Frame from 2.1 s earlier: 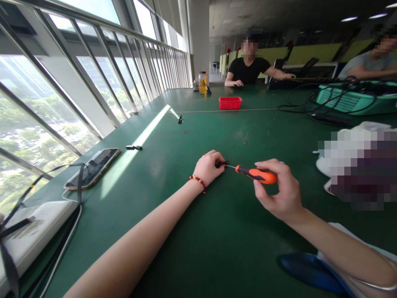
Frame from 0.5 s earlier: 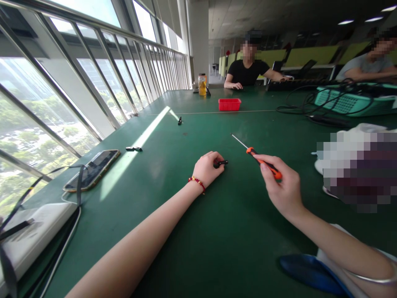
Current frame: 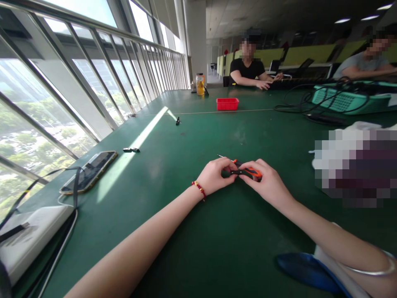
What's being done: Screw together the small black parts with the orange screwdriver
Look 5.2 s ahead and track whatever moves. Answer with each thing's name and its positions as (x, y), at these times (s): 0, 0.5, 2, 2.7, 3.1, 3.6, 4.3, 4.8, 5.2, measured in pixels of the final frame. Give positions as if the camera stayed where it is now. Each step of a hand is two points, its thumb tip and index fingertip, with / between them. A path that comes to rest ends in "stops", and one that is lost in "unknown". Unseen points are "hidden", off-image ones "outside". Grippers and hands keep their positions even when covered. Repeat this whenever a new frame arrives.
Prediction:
orange and black screwdriver: (242, 166) (242, 166) (243, 167) (245, 165) (244, 166) (259, 162) (259, 165) (262, 166) (261, 167)
small black plastic part: (235, 172) (235, 172) (238, 173) (237, 172) (237, 172) (222, 166) stops
left hand: (234, 176)/(236, 173) (237, 176)/(236, 175) (234, 174)/(238, 172) (234, 175)/(236, 174) (236, 174)/(237, 174) (224, 167)/(224, 167) stops
right hand: (242, 175)/(240, 171) (243, 175)/(241, 172) (242, 176)/(241, 173) (242, 175)/(241, 173) (242, 175)/(241, 173) (256, 168)/(256, 160) (259, 169)/(259, 163) (264, 164)/(268, 159) (260, 165)/(267, 157)

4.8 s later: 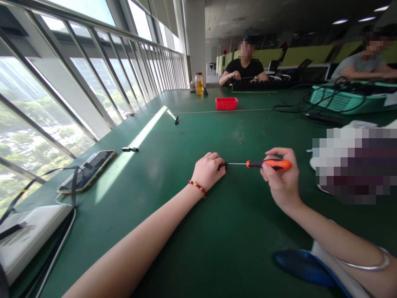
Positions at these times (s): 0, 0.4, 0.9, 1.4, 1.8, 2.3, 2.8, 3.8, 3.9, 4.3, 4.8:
orange and black screwdriver: (260, 165) (260, 166) (259, 161) (259, 165) (258, 169) (256, 160) (247, 164) (254, 161) stops
small black plastic part: (221, 166) (221, 166) (221, 165) (220, 165) (220, 164) (220, 161) (235, 169) (221, 165) stops
left hand: (222, 166)/(224, 167) (222, 166)/(223, 167) (222, 166)/(223, 166) (222, 166)/(223, 167) (222, 165)/(223, 167) (221, 161)/(221, 161) (234, 171)/(234, 171) (223, 174)/(223, 174) (224, 173)/(223, 173) (220, 168)/(221, 169) (220, 169)/(220, 169)
right hand: (262, 163)/(266, 158) (258, 163)/(265, 156) (257, 165)/(267, 154) (256, 166)/(266, 152) (255, 169)/(256, 160) (248, 165)/(246, 163) (242, 173)/(239, 168) (248, 163)/(246, 164) stops

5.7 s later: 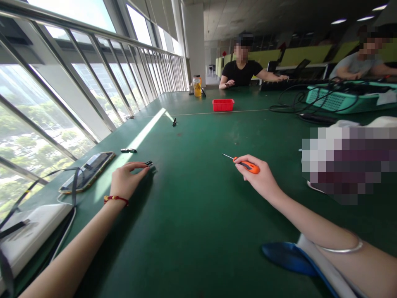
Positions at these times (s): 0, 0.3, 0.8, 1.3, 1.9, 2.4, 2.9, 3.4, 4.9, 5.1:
orange and black screwdriver: (242, 162) (242, 162) (242, 163) (241, 163) (241, 162) (242, 162) (246, 164) (246, 166) (246, 171) (246, 172)
small black plastic part: (148, 165) (136, 167) (135, 167) (136, 167) (136, 167) (169, 167) (210, 165) stops
left hand: (149, 168)/(148, 168) (134, 169)/(132, 168) (132, 168)/(130, 168) (135, 168)/(131, 169) (136, 168)/(133, 168) (171, 168)/(169, 169) (212, 166)/(212, 168) stops
right hand: (237, 166)/(235, 165) (237, 166)/(236, 166) (237, 166)/(235, 166) (236, 166)/(235, 166) (236, 167)/(235, 166) (237, 167)/(236, 163) (243, 164)/(245, 164) (243, 166)/(244, 167) (245, 167)/(245, 173) (244, 167)/(245, 172)

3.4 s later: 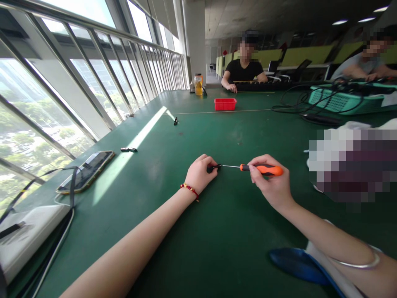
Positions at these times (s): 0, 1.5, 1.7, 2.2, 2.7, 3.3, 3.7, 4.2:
right hand: (249, 168)/(250, 169) (252, 169)/(252, 175) (250, 169)/(251, 174) (249, 170)/(255, 168) (253, 170)/(256, 174) (249, 173)/(258, 173) (252, 166)/(262, 158) unknown

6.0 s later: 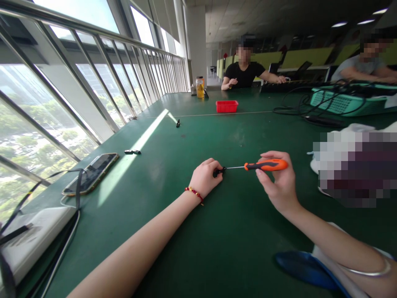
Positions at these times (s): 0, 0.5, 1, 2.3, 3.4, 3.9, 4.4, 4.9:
orange and black screwdriver: (257, 166) (257, 169) (257, 175) (255, 177) (253, 184) (252, 184) (251, 181) (251, 180)
right hand: (256, 170)/(263, 160) (254, 171)/(263, 157) (252, 172)/(258, 159) (251, 178)/(254, 170) (246, 183)/(247, 177) (247, 184)/(247, 177) (248, 185)/(249, 172) (249, 187)/(253, 167)

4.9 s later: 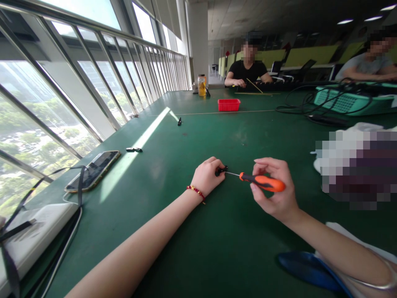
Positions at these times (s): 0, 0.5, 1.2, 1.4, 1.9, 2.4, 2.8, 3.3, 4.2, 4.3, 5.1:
right hand: (252, 186)/(257, 166) (250, 187)/(255, 167) (250, 184)/(253, 170) (247, 186)/(251, 168) (245, 187)/(247, 175) (247, 185)/(248, 176) (247, 185)/(248, 174) (248, 183)/(249, 171) (248, 184)/(249, 171) (248, 183)/(253, 164) (257, 179)/(252, 183)

